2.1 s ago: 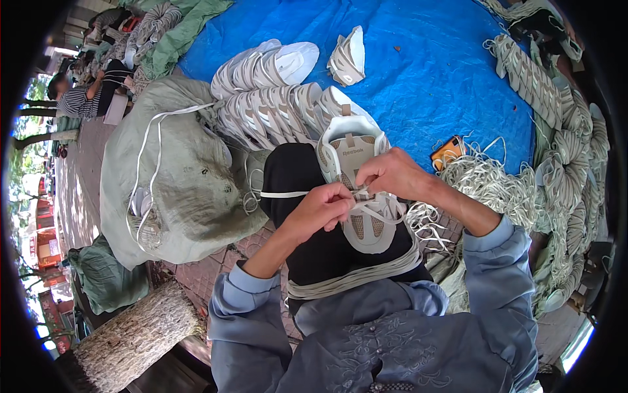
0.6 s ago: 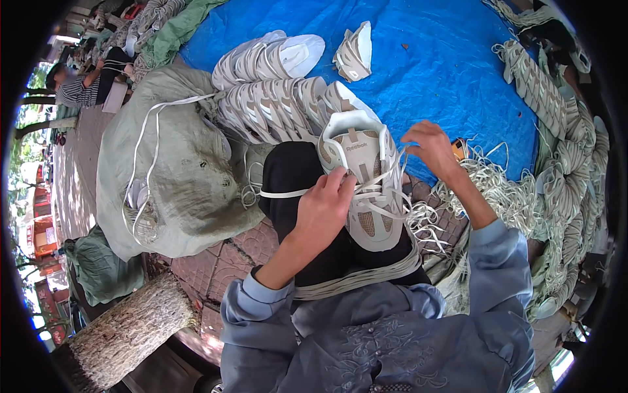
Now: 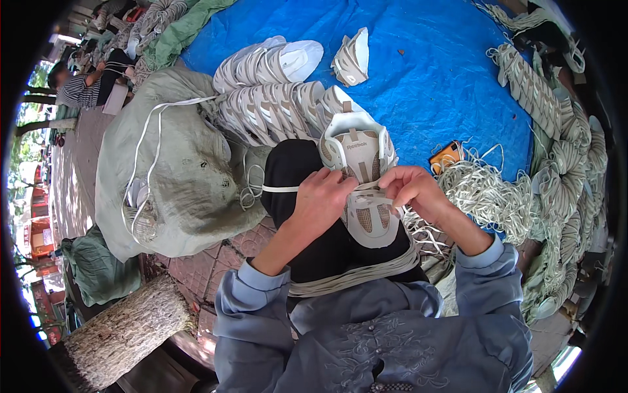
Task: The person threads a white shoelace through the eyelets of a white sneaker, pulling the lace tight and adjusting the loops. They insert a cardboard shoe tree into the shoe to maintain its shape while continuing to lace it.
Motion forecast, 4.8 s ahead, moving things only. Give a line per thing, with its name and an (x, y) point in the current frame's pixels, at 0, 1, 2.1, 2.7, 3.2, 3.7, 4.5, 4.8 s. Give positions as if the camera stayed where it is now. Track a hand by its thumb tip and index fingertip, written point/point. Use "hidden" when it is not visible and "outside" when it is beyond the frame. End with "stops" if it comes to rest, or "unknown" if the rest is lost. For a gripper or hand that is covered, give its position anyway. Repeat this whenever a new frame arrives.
white and beige sneaker upper: (362, 179) (355, 184) (360, 179) (373, 171) (352, 197) (362, 180) stops
white shoelace: (365, 192) (354, 193) (363, 187) (372, 184) (353, 204) (353, 195) (361, 201) (364, 202)
left hand: (342, 190)/(352, 184) (221, 159)/(223, 153) (133, 146)/(138, 137) (73, 251)/(74, 248) (78, 230)/(78, 224) (332, 183)/(332, 182) (341, 201)/(336, 196) (344, 195)/(341, 193)
right hand: (398, 205)/(383, 186) (380, 183)/(373, 176) (513, 88)/(507, 77) unknown

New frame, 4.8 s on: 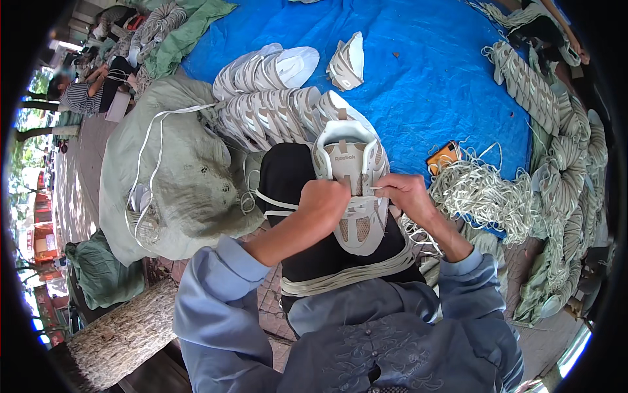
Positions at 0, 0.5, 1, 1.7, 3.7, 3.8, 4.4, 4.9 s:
white shoelace: (357, 203) (365, 198) (365, 200) (352, 197) (352, 186) (351, 186) (350, 186) (342, 193)
left hand: (338, 197)/(335, 195) (355, 185)/(356, 183) (362, 184)/(364, 185) (317, 200)/(320, 204) (102, 195)/(104, 192) (104, 195)/(106, 193) (110, 178)/(109, 176) (308, 172)/(311, 167)
right hand: (379, 193)/(377, 187) (377, 191)/(383, 190) (374, 187)/(378, 188) (371, 194)/(376, 187) (585, 123)/(581, 115) (585, 126)/(581, 117) (555, 115)/(547, 111) (347, 188)/(343, 187)

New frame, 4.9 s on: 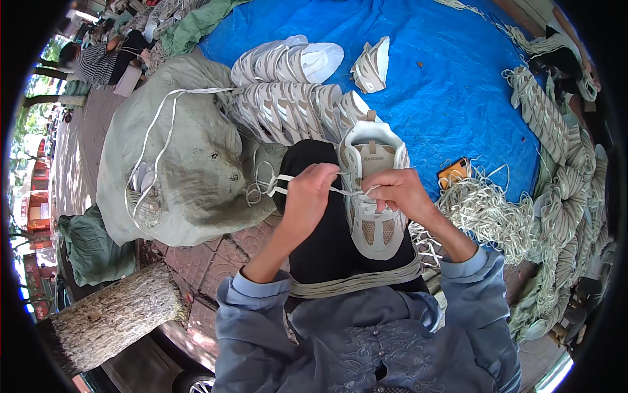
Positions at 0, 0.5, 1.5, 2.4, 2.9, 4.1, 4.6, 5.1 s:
white shoelace: (364, 197) (364, 202) (371, 202) (377, 204) (373, 207) (376, 189) stops
left hand: (333, 172)/(336, 168) (344, 196)/(342, 198) (350, 189)/(345, 188) (379, 183)/(380, 185) (380, 189)/(381, 190) (154, 141)/(157, 136) (129, 158)/(132, 155) (203, 144)/(200, 134)
right hand: (370, 194)/(365, 192) (368, 202)/(363, 199) (394, 196)/(392, 189) (389, 195)/(399, 196) (392, 196)/(396, 191) (504, 97)/(495, 100) (533, 99)/(528, 102) (527, 100)/(521, 104)

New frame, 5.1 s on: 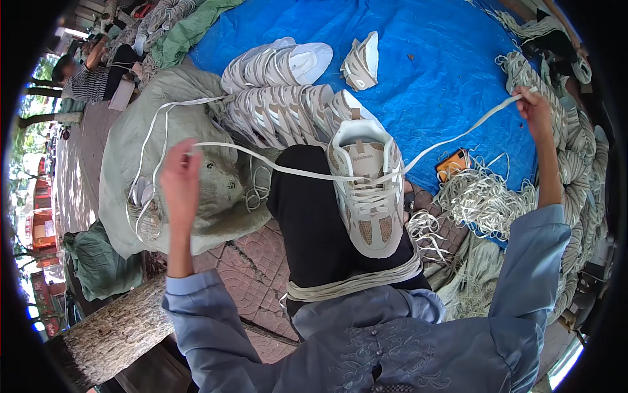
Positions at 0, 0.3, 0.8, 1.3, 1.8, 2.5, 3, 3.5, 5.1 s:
white and beige sneaker upper: (367, 188) (368, 188) (366, 192) (367, 189) (368, 188) (369, 184) (370, 188) (367, 187) (369, 248)
white shoelace: (370, 189) (371, 191) (365, 195) (368, 193) (370, 191) (370, 188) (371, 192) (366, 188) (369, 245)
left hand: (195, 157)/(192, 147) (351, 196)/(355, 189) (346, 197)/(344, 200) (345, 194)/(341, 190) (344, 189)/(341, 187) (347, 181)/(354, 170) (343, 183)/(353, 176) (300, 168)/(302, 161) outside/(468, 10)
right hand: (521, 86)/(515, 91) (458, 109)/(452, 112) (380, 182)/(382, 179) (390, 188)/(379, 178) (403, 186)/(402, 188) (420, 150)/(421, 155) (398, 205)/(396, 194) (387, 185)/(388, 180) unknown

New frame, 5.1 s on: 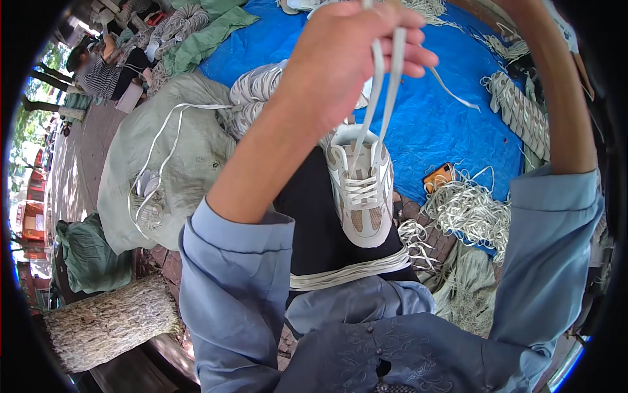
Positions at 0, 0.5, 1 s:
left hand: outside/(417, 26) (272, 71)/(255, 83) (348, 176)/(347, 168)

